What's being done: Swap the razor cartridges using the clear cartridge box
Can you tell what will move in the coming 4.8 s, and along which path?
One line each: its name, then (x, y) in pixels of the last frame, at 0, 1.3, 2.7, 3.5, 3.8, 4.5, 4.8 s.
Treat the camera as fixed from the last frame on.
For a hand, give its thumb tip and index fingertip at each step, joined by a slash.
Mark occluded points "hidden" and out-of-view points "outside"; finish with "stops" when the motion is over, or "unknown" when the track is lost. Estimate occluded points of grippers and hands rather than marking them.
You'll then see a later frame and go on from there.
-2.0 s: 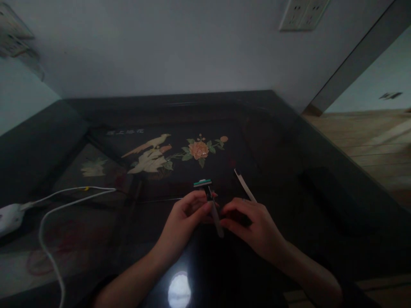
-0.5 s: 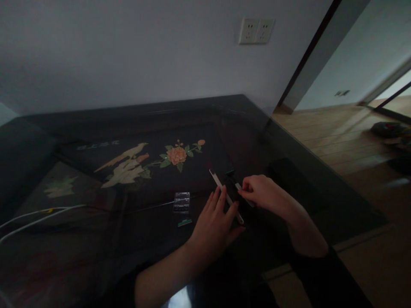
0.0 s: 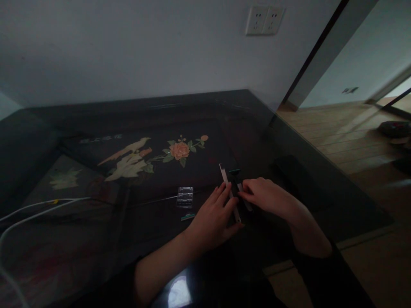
slim pale pink razor: (230, 193) (214, 180) stops
green razor cartridge: (187, 217) (190, 216) (188, 208) (189, 206) (190, 209) (194, 194) (193, 196)
left hand: (240, 226)/(239, 201) (184, 221)/(188, 215) (186, 209)/(186, 201) (186, 210)/(181, 211) (188, 213)/(185, 214) (180, 208)/(181, 183) (182, 206)/(182, 189)
right hand: (240, 192)/(246, 199) (197, 203)/(195, 204) (191, 211)/(188, 213) (190, 207)/(190, 206) (190, 205)/(191, 211) (199, 191)/(198, 195) (197, 194)/(197, 197)

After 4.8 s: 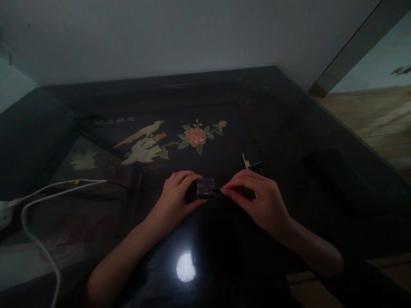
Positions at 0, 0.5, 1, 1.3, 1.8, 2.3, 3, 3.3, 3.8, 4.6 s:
green razor cartridge: (218, 189) (215, 199) (216, 199) (218, 200) hidden hidden hidden hidden hidden hidden
clear plastic cartridge box: (205, 188) (217, 197) (218, 197) (221, 198) (219, 200) (214, 190) (219, 187) (236, 175) (284, 174) (286, 179)
left hand: (202, 197)/(203, 179) (217, 215)/(216, 186) (213, 208)/(215, 189) (211, 207)/(215, 191) (210, 211)/(216, 197) (215, 207)/(207, 180) (211, 200)/(199, 172) (210, 195)/(205, 175) (211, 197)/(215, 187) (210, 200)/(217, 193)
right hand: (224, 188)/(223, 192) (222, 195)/(222, 200) (221, 195)/(221, 202) (220, 198)/(223, 190) (219, 201)/(216, 194) (218, 201)/(213, 178) (220, 198)/(209, 176) (236, 183)/(229, 162) (284, 183)/(278, 166) (285, 171)/(284, 169)

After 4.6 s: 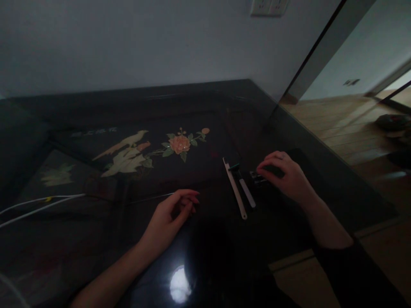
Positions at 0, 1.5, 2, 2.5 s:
left hand: (192, 203)/(198, 196) (191, 206)/(200, 201) (191, 205)/(188, 211) (191, 226)/(174, 242)
right hand: (257, 170)/(257, 169) (244, 177)/(251, 183) (261, 162)/(276, 177) (203, 246)/(213, 253)

